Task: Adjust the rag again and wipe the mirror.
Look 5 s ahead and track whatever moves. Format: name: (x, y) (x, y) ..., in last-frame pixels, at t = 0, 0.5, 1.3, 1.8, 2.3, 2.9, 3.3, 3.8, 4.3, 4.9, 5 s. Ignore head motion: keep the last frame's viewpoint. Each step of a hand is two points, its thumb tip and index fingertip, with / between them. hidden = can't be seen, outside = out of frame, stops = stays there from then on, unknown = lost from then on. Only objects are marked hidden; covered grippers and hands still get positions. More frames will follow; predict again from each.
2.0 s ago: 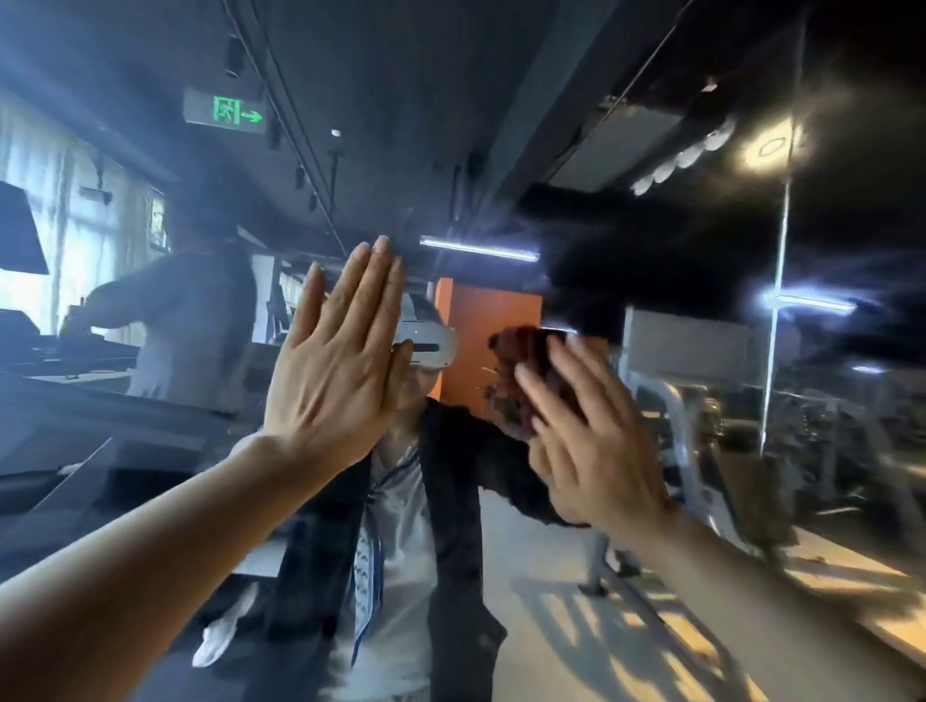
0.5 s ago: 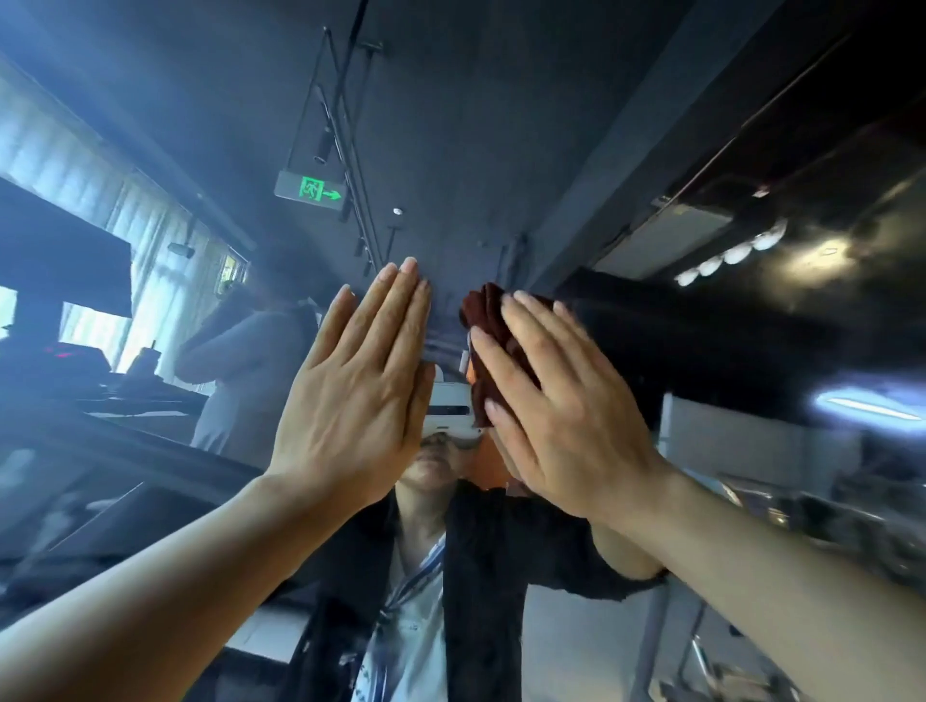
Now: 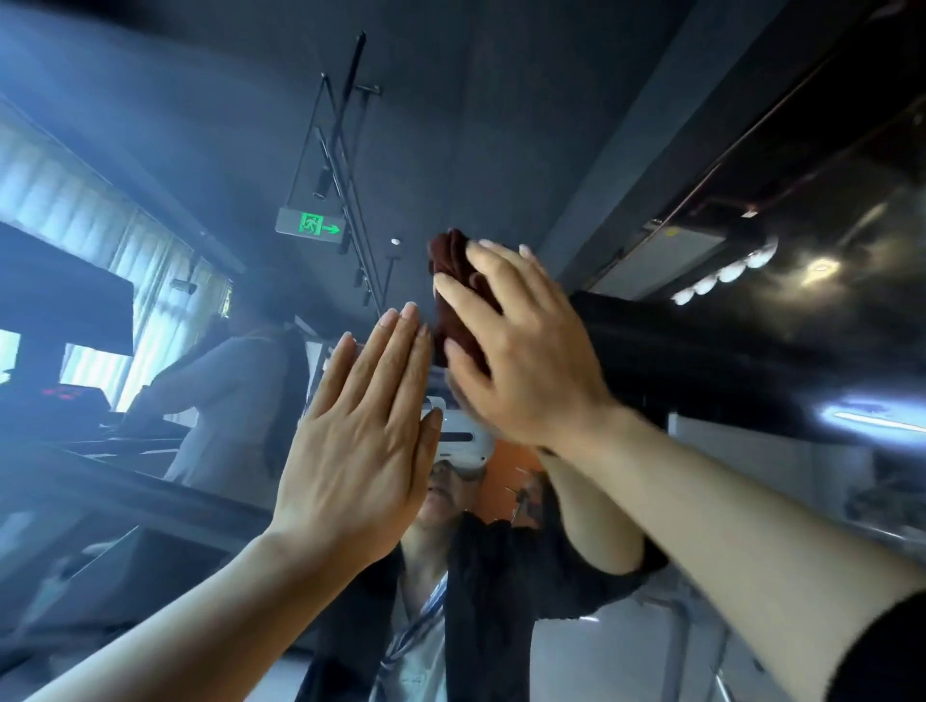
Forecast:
dark maroon rag: (460, 287) (447, 239) (598, 209) (540, 201) (427, 337) (643, 398) (444, 495) (730, 690) (423, 647) outside outside
left hand: (426, 400)/(413, 325) (430, 405)/(416, 326) (432, 406)/(415, 328) (433, 409)/(414, 332) (420, 577)/(351, 428) (460, 659)/(407, 505) outside/(359, 570) outside/(403, 686) outside outside outside
right hand: (458, 326)/(452, 271) (446, 275)/(446, 218) (581, 223)/(606, 182) (516, 228)/(545, 181) (379, 391)/(410, 323) (627, 433)/(658, 376) (394, 560)/(420, 477) outside/(729, 654) outside/(390, 626) outside outside

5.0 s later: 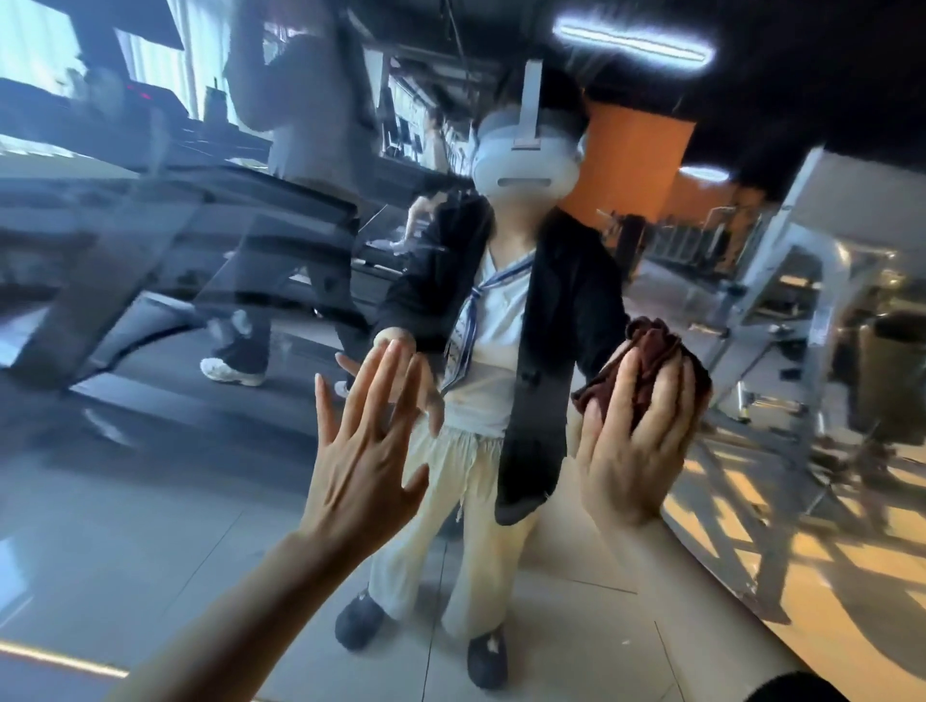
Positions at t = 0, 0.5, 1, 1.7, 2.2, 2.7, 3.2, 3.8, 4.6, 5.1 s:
dark maroon rag: (645, 368) (421, 334) (682, 445) (426, 425) (658, 509) (604, 529) (376, 457) (524, 441) (693, 541) (611, 496)
left hand: (426, 460)/(410, 355) (386, 483)/(368, 371) (476, 508)/(451, 410) (388, 566)/(364, 463) (484, 605)/(477, 492) (454, 597)/(445, 495) (353, 581)/(335, 479) (459, 595)/(452, 492) (613, 615)/(603, 520) (499, 605)/(503, 509)
right hand: (609, 391)/(645, 350) (403, 382)/(396, 327) (647, 474)/(656, 426) (399, 459)/(391, 415) (649, 539)/(632, 501) (566, 561)/(584, 516) (360, 496)/(332, 447) (507, 483)/(494, 435) (690, 576)/(678, 537) (587, 518)/(599, 480)

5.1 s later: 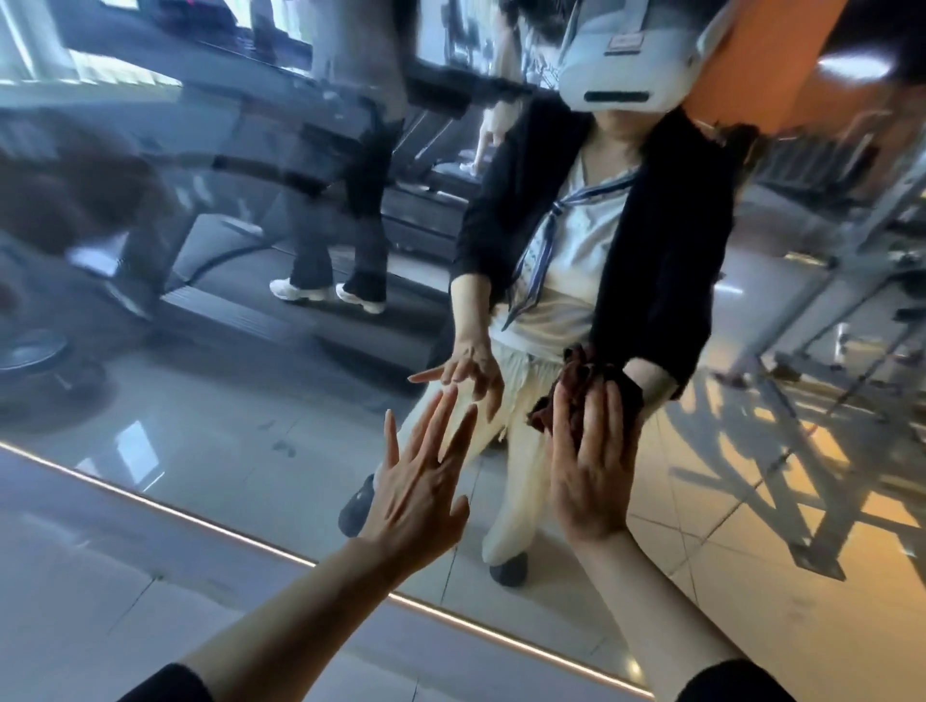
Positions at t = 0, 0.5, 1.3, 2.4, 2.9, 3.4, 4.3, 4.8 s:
dark maroon rag: (587, 394) (310, 308) (261, 135) outside outside (334, 84) (368, 80) outside
left hand: (466, 490)/(471, 399) (253, 372)/(233, 274) (203, 324)/(194, 235) (216, 112)/outside outside outside outside outside
right hand: (560, 415)/(573, 375) (301, 344)/(282, 293) (242, 166)/(267, 114) (331, 57)/outside (360, 28)/outside (323, 136)/(317, 58) (346, 128)/(366, 59) (320, 47)/outside

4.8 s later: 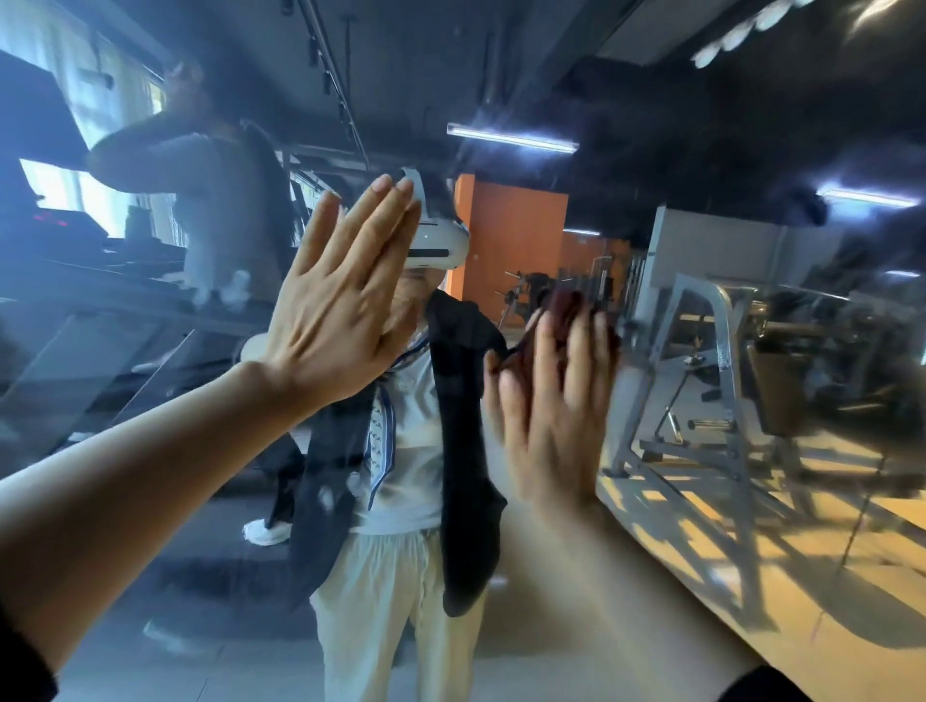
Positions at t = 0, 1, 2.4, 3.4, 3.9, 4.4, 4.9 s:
dark maroon rag: (561, 336) (535, 55) (706, 111) outside outside outside outside
left hand: (414, 277)/(402, 189) (357, 126)/(362, 78) (487, 62)/outside outside (324, 78)/outside (267, 94)/outside (71, 135)/outside
right hand: (514, 365)/(550, 317) (519, 66)/(547, 19) (706, 122)/(717, 83) outside outside outside outside

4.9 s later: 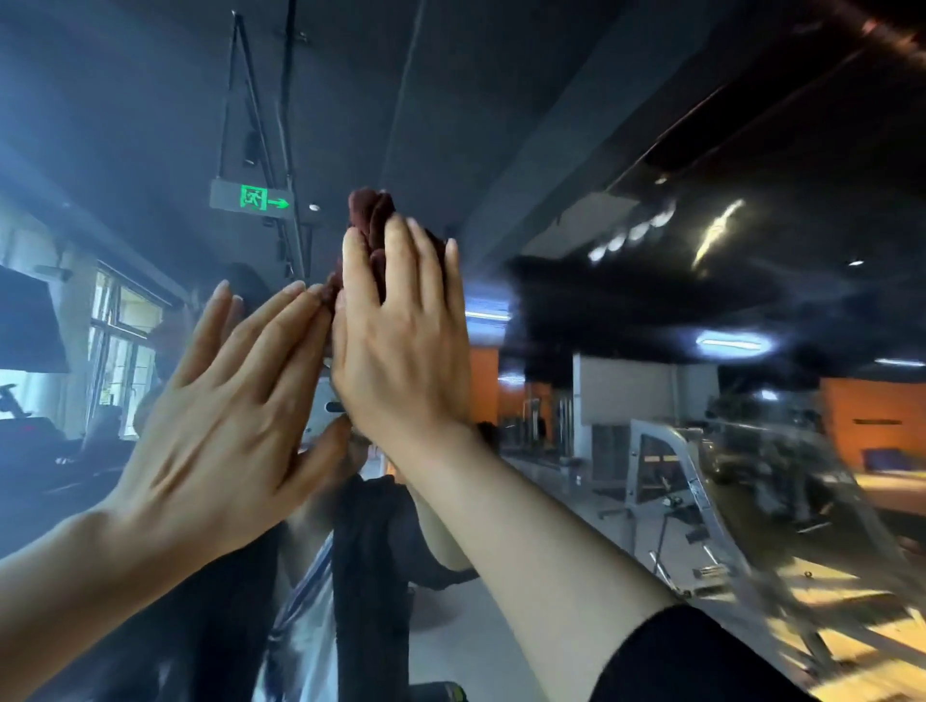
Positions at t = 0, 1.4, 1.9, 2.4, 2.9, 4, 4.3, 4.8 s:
dark maroon rag: (379, 243) (614, 623) (567, 609) (549, 497) (540, 671) (496, 534) outside outside
left hand: (347, 418)/(332, 312) (495, 683)/(480, 572) (475, 689)/(470, 579) (478, 685)/(474, 576) (483, 699)/(473, 577) outside/(342, 591) outside/(348, 606) outside/(348, 611)
right hand: (371, 290)/(384, 236) (597, 662)/(600, 589) (549, 653)/(563, 580) (541, 535)/(553, 476) outside/(524, 649) (484, 578)/(494, 508) outside outside

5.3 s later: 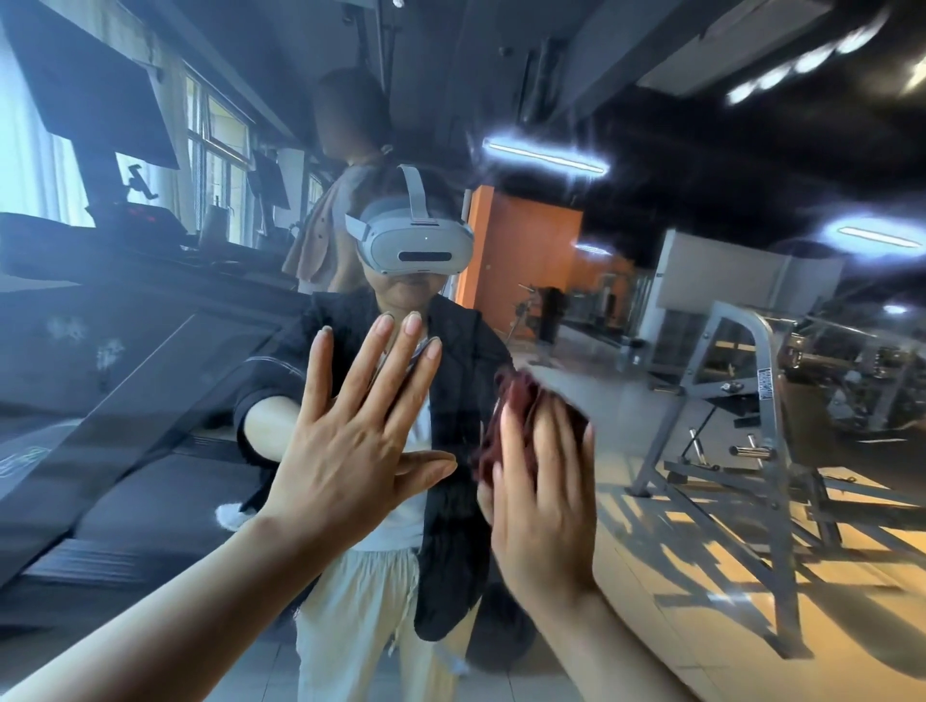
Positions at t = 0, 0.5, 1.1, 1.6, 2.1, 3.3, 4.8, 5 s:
dark maroon rag: (527, 420) (504, 219) (532, 292) (491, 573) (653, 477) (721, 576) (845, 481) (856, 564)
left hand: (454, 443)/(426, 335) (411, 409)/(388, 331) (387, 541)/(378, 453) (403, 573)/(376, 486) (488, 597)/(497, 509) (469, 692)/(474, 559) (660, 587)/(672, 501) (656, 582)/(678, 506)
right hand: (502, 458)/(519, 400) (483, 252)/(498, 197) (515, 321)/(535, 268) (485, 585)/(464, 543) (631, 501)/(649, 450) (704, 570)/(743, 557) (821, 494)/(853, 459) (849, 559)/(886, 545)

